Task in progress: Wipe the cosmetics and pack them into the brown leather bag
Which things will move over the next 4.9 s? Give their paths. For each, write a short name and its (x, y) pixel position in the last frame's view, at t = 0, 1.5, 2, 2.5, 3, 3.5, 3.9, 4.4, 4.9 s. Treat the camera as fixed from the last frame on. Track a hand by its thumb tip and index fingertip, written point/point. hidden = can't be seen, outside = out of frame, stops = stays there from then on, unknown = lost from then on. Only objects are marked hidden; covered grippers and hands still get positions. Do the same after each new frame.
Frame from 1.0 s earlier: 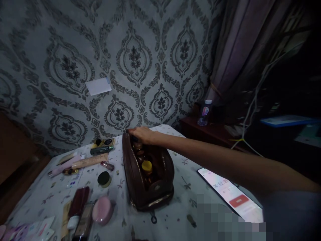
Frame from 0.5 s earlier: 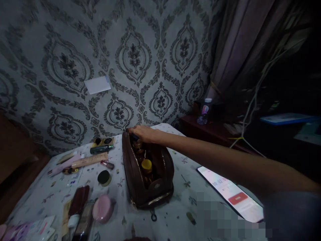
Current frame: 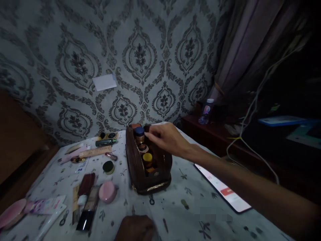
round pink powder compact: (13, 213) hidden hidden hidden hidden (119, 239) (112, 236) (113, 229) (118, 223)
white wipe: hidden hidden hidden hidden (110, 233) (106, 226) (97, 239) (116, 236) (126, 233)
left hand: (149, 231)/(153, 233) (10, 207)/(21, 200) (23, 210)/(18, 213) unknown
right hand: (147, 133)/(154, 141) (104, 224)/(103, 229) (108, 224)/(105, 229) (106, 229)/(102, 229) outside/(109, 220) (119, 220)/(112, 207) (114, 235)/(115, 216) (122, 220)/(120, 206) (124, 206)/(113, 213)

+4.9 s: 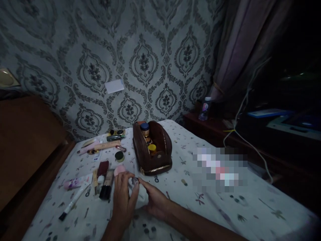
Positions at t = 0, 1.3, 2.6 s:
white wipe: (139, 195) (138, 196) (134, 192)
left hand: (135, 183)/(135, 178) (135, 186)/(140, 182) (139, 193)/(136, 180)

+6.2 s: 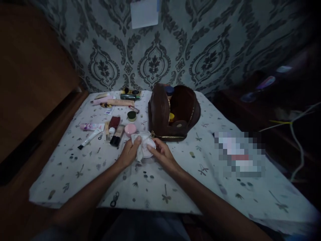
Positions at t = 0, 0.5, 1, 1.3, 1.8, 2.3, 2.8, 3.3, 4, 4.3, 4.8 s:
round pink powder compact: (149, 145) (150, 146) (149, 150) (148, 156) (148, 148) (147, 148) (153, 153) (153, 156) (164, 162) (157, 154) (160, 157)
white wipe: (142, 147) (144, 144) (143, 144) (140, 142) (141, 145) (140, 144) (145, 150) (140, 153) (150, 160) (148, 149) (151, 153)
left hand: (140, 135)/(145, 144) (142, 138)/(148, 138) (147, 143)/(149, 139) (142, 137)/(141, 145) (143, 138)/(148, 141) (142, 138)/(145, 144) (146, 145)/(149, 140) (143, 151)/(144, 150) (148, 168)/(154, 155) (146, 158)/(149, 141) (143, 165)/(151, 143)
right hand: (146, 146)/(146, 143) (151, 142)/(147, 140) (149, 145)/(145, 145) (147, 147)/(142, 152) (150, 145)/(144, 143) unknown

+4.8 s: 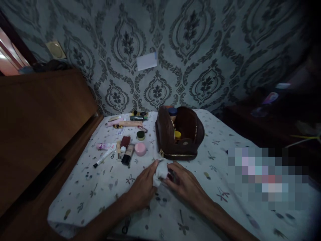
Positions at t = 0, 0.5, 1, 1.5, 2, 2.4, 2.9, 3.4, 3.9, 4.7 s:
round pink powder compact: (170, 176) (171, 173) (173, 176) (172, 180) (172, 180) (172, 181) (173, 180) (173, 178) (174, 181) (184, 112)
white wipe: (160, 172) (161, 167) (162, 170) (160, 172) (163, 170) (164, 172) (166, 178) (161, 178) (155, 170) (157, 177)
left hand: (154, 186)/(160, 162) (158, 181)/(160, 159) (159, 180)/(160, 159) (159, 183)/(162, 173) (162, 181)/(162, 161) (167, 190)/(172, 173) (165, 180)/(157, 186) (156, 164)/(156, 168) (159, 163)/(158, 163) (168, 174)/(163, 178)
right hand: (166, 177)/(165, 175) (167, 176)/(166, 172) (167, 176)/(166, 173) (169, 182)/(169, 174) (172, 179)/(175, 177) (177, 166)/(168, 174) (176, 166)/(161, 167) (167, 181)/(164, 158) (179, 195)/(171, 171) (185, 113)/(187, 108)

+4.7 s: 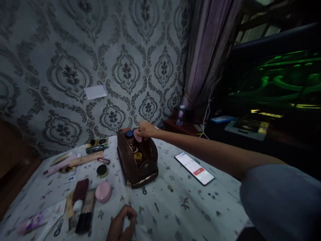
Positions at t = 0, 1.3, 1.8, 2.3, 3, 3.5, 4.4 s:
white wipe: (127, 224) hidden (137, 233) (137, 233) (137, 233) (140, 234) outside

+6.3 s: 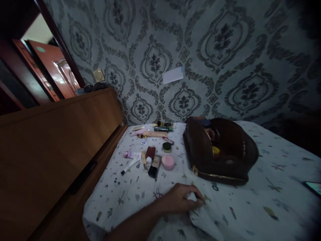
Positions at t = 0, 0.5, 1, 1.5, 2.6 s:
white wipe: (198, 212) (200, 214) (187, 195) (125, 153) hidden
purple and white tube: (132, 155) (132, 155) (132, 155) (132, 155) (146, 155)
left hand: (203, 205)/(205, 203) (204, 205)/(207, 204) (186, 183)/(187, 183) (125, 154)/(129, 148) (144, 155)/(146, 152)

